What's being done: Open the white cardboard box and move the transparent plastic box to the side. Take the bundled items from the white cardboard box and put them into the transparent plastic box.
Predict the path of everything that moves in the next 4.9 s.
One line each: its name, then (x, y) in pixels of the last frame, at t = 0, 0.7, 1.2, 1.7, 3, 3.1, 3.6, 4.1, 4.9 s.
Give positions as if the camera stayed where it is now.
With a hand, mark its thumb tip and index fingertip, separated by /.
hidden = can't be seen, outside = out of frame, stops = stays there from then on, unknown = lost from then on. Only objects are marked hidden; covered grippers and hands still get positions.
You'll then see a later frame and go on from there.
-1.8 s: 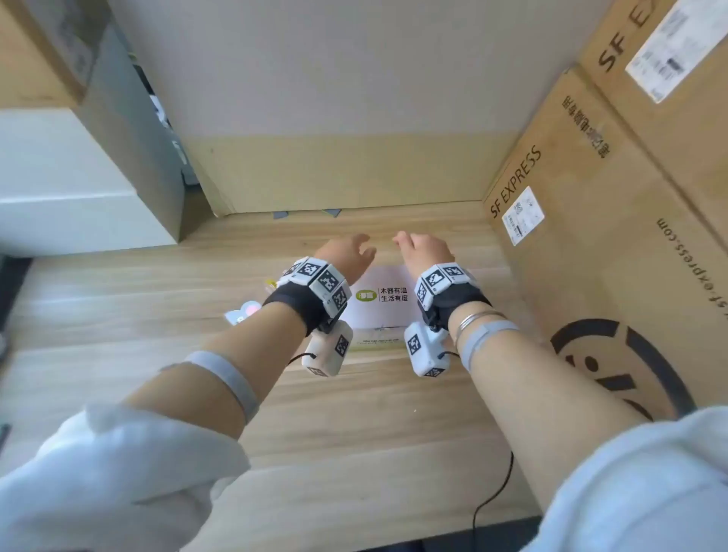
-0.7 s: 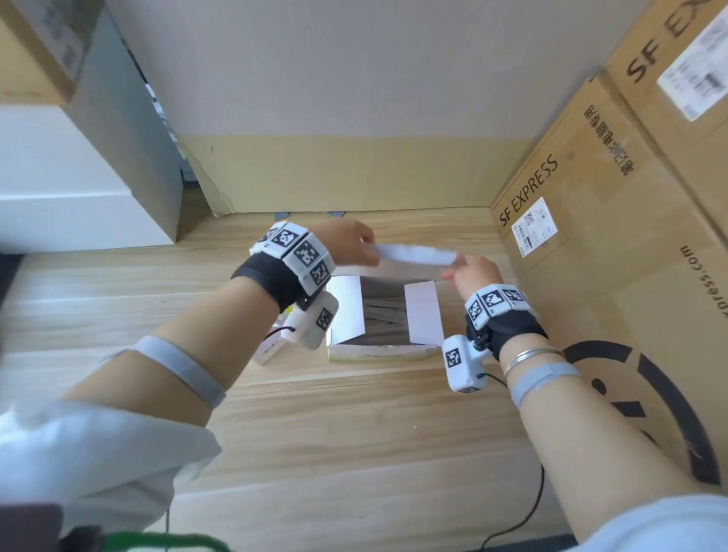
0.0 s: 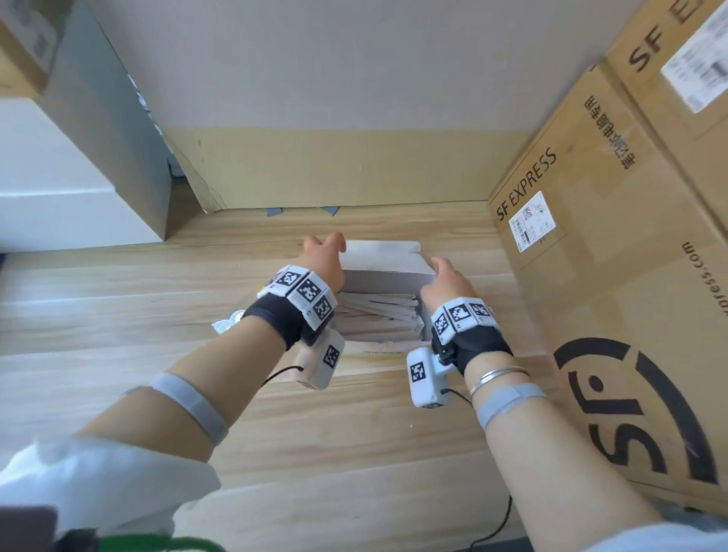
white cardboard box: (382, 300) (391, 301) (403, 300) (403, 300) (394, 301) (397, 301) (409, 289) (413, 297) (413, 296)
transparent plastic box: (235, 319) (235, 319) (235, 319) (233, 318) (268, 303) stops
left hand: (322, 270)/(341, 248) (337, 292)/(352, 267) (274, 271)/(270, 271) (253, 244)/(254, 264) (352, 301)/(342, 256) (344, 299)/(334, 254) (349, 309)/(352, 270) stops
right hand: (434, 291)/(433, 259) (445, 298)/(456, 266) (310, 289)/(325, 257) (293, 260)/(307, 254) (404, 291)/(390, 298) (406, 293)/(392, 299) (390, 315)/(393, 308) (382, 349)/(375, 323) (378, 352)/(371, 329)

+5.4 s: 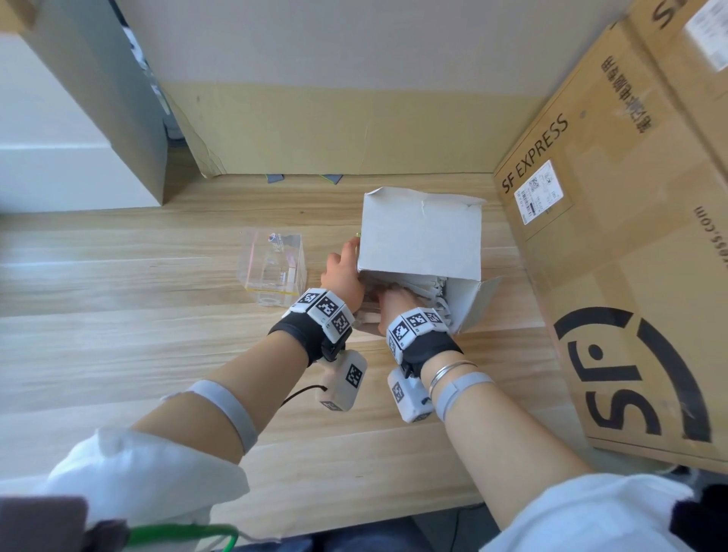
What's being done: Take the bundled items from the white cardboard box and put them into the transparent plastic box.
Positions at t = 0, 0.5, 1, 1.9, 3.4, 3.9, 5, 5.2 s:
white cardboard box: (419, 262) (418, 257) (388, 260) (377, 255) stops
transparent plastic box: (273, 266) (273, 266) (273, 266) (273, 266) (273, 266) (259, 270) stops
bundle of paper-wrapped sticks: hidden (409, 296) (401, 246) (385, 207) (335, 186) (287, 227) (264, 251) (260, 255)
left hand: (350, 279)/(358, 239) (353, 274)/(357, 238) (331, 265)/(332, 238) (318, 237)/(332, 225) (258, 213)/(259, 199) (243, 219)/(255, 231) (290, 224)/(295, 211) (325, 207)/(326, 190)
right hand: (386, 313)/(379, 300) (390, 302)/(381, 298) (382, 242)/(385, 240) (362, 176)/(374, 200) (315, 161)/(316, 180) (264, 209)/(268, 210) (375, 227)/(360, 226) (392, 231)/(377, 233)

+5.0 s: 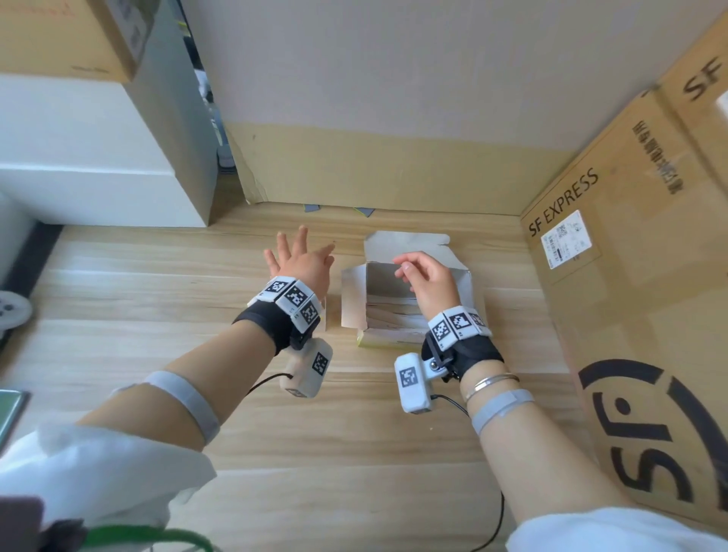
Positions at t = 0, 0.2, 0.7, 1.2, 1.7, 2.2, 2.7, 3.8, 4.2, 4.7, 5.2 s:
white cardboard box: (407, 294) (407, 294) (424, 291) (434, 289) (433, 291) (433, 289) (413, 294) stops
bundle of paper-wrapped sticks: hidden hidden hidden hidden hidden (411, 318) (428, 283) (311, 262) (309, 282) hidden hidden
left hand: (327, 255)/(331, 243) (362, 243)/(363, 226) (365, 291)/(354, 248) (372, 308)/(371, 272) (368, 307)/(372, 270) (371, 306)/(374, 268) (357, 294)/(361, 273) (280, 260)/(288, 258) (282, 256)/(292, 254) (306, 244)/(324, 233) (372, 297)/(366, 249)
right hand: (408, 264)/(393, 263) (423, 268)/(408, 269) (425, 289)/(411, 287) (400, 323)/(402, 293) (396, 335)/(393, 315) (405, 325)/(401, 316) (401, 278)/(412, 295) (285, 254)/(291, 253) (303, 280)/(305, 276) (364, 256)/(353, 264) (418, 287)/(410, 285)

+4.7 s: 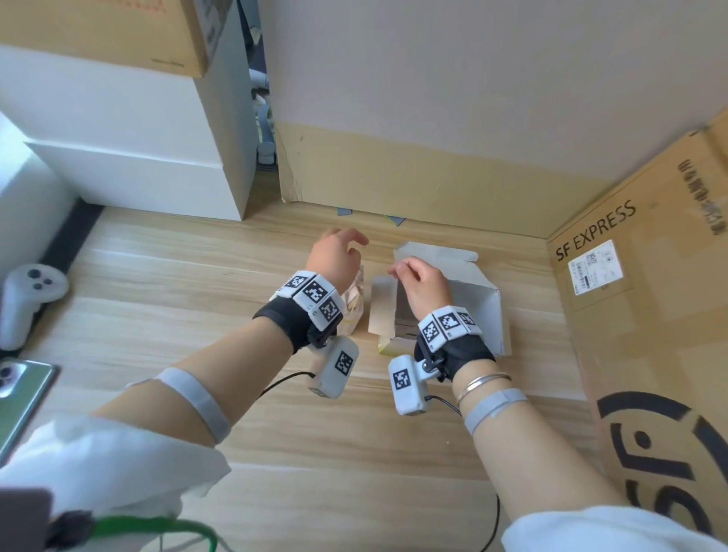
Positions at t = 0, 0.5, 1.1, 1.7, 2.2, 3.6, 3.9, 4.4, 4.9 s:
white cardboard box: (446, 303) (448, 306) (464, 313) (462, 317) (462, 317) (449, 315) stops
transparent plastic box: (353, 305) (353, 305) (353, 305) (353, 305) (353, 305) (353, 305) (353, 305) (331, 303) (330, 302)
bundle of paper-wrapped sticks: hidden hidden hidden hidden (437, 351) (449, 279) (405, 248) (366, 259) (346, 287)
left hand: (347, 248)/(364, 239) (403, 307)/(400, 258) (394, 320)/(401, 282) (386, 326)/(396, 288) (391, 325)/(396, 288) (387, 273)/(396, 248) (353, 276)/(348, 260) (329, 267)/(338, 264) (318, 270)/(333, 268)
right hand: (402, 265)/(389, 272) (450, 301)/(441, 298) (427, 335)/(429, 319) (418, 357)/(421, 334) (421, 359)/(419, 342) (427, 260)/(434, 283) (392, 213)/(392, 251) (358, 225)/(350, 254) (336, 269)/(339, 262)

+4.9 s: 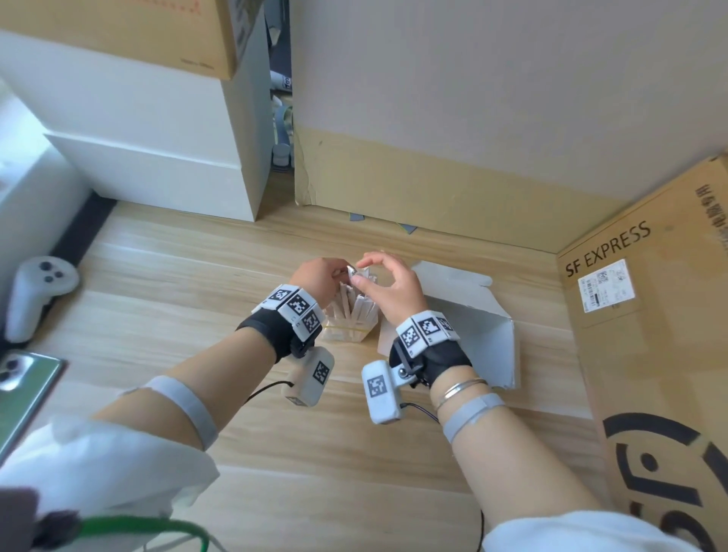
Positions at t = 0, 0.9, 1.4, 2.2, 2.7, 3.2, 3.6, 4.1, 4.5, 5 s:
white cardboard box: (461, 324) (461, 324) (461, 324) (461, 324) (466, 329) (473, 332) (476, 342) (477, 346) (478, 343) (473, 339)
transparent plastic box: (350, 312) (364, 316) (359, 320) (387, 324) stops
bundle of paper-wrapped sticks: hidden hidden hidden hidden hidden hidden hidden (417, 370) (420, 370) (454, 333)
left hand: (333, 277)/(347, 275) (352, 268)/(359, 264) (349, 275)/(351, 268) (373, 256)/(377, 257) (423, 321)/(422, 279) (409, 324)/(416, 280) (409, 342)/(424, 308) (410, 345)/(421, 320) (411, 344)/(422, 313) (415, 318)/(409, 297)
right hand: (353, 278)/(356, 271) (357, 304)/(366, 304) (348, 312)/(350, 305) (399, 291)/(398, 303) (450, 315)/(441, 322) (448, 333)/(441, 327) (429, 355)/(435, 343) (423, 373)/(431, 356) (428, 374)/(427, 364) (433, 334)/(440, 330)

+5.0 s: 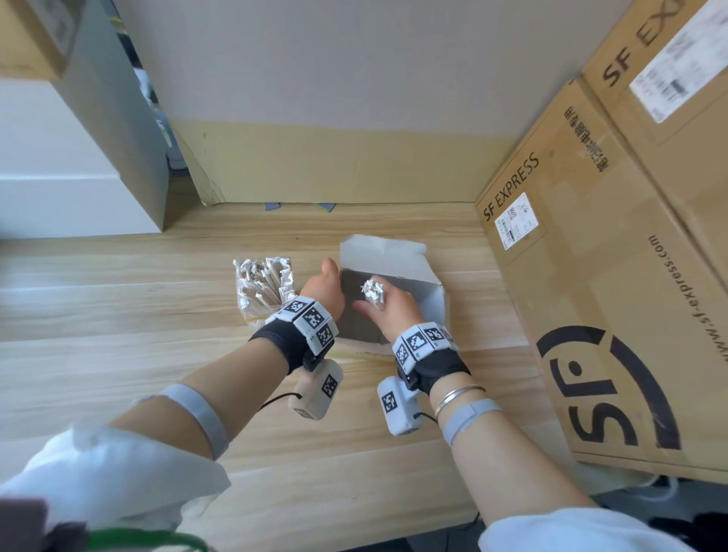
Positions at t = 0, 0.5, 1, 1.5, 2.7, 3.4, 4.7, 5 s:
transparent plastic box: (265, 291) (265, 291) (248, 300) (250, 300) (267, 293) stops
bundle of paper-wrapped sticks: (374, 295) (351, 246) (286, 243) (278, 274) hidden hidden hidden hidden
left hand: (336, 290)/(329, 271) (306, 263)/(290, 233) (262, 265)/(269, 249) (252, 258)/(265, 248) (263, 263)/(264, 243) (353, 274)/(346, 249) (344, 319)/(335, 270) (340, 315)/(332, 268)
right hand: (354, 301)/(362, 295) (323, 233)/(331, 245) (270, 212)/(272, 240) (259, 283)/(277, 262) (264, 298)/(271, 248) (370, 277)/(361, 290) (364, 324)/(369, 319) (371, 329)/(372, 321)

